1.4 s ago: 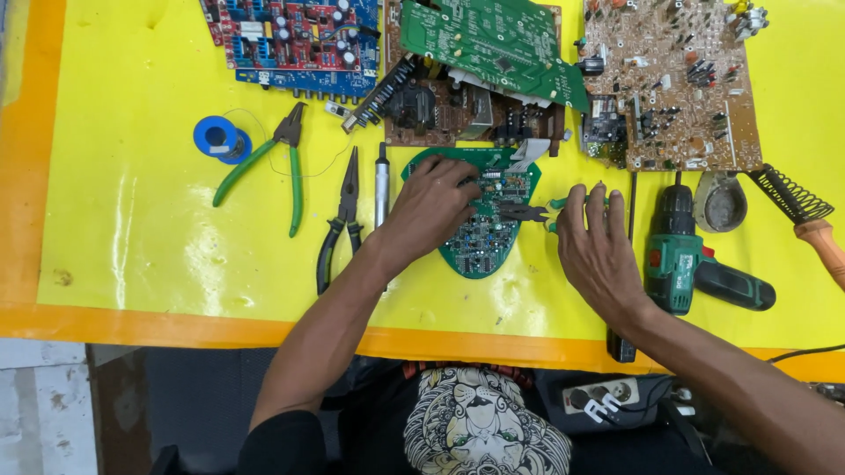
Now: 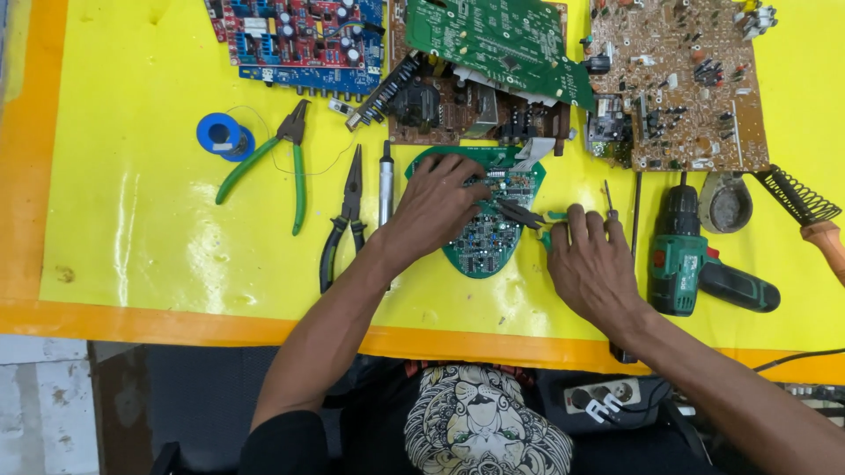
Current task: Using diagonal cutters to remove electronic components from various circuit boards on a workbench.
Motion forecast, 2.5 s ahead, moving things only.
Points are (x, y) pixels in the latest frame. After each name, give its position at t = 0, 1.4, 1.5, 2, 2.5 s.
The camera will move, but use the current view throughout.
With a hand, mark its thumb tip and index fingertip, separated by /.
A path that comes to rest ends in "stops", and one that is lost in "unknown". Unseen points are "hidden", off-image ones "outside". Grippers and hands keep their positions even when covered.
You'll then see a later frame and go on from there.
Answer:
green and yellow handled cutting pliers: (541, 223) (505, 243) (506, 242) (504, 252) (543, 221)
right hand: (555, 246)/(564, 229) (524, 247)/(505, 267) (523, 245)/(503, 266) (514, 280)/(484, 271) (559, 245)/(566, 237)

